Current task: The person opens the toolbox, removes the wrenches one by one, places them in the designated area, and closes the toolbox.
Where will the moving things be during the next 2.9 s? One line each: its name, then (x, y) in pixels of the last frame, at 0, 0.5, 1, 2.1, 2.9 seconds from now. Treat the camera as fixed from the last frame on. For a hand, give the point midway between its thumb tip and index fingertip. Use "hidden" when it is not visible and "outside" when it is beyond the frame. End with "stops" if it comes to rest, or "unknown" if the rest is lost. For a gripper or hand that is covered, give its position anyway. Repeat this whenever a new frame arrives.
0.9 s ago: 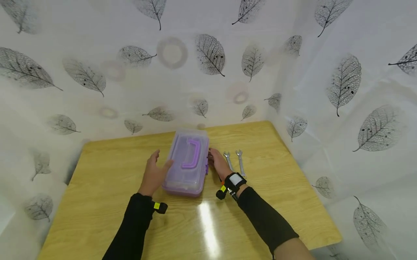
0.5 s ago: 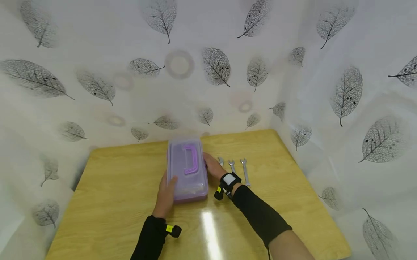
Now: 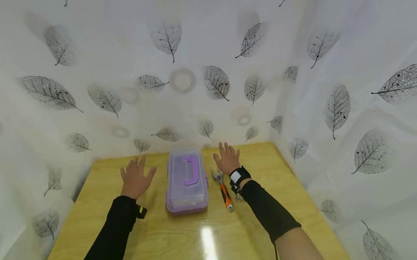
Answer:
left hand: (149, 161) (148, 155) (147, 155) (193, 181) (192, 179)
right hand: (216, 149) (214, 146) (214, 146) (214, 170) (206, 173)

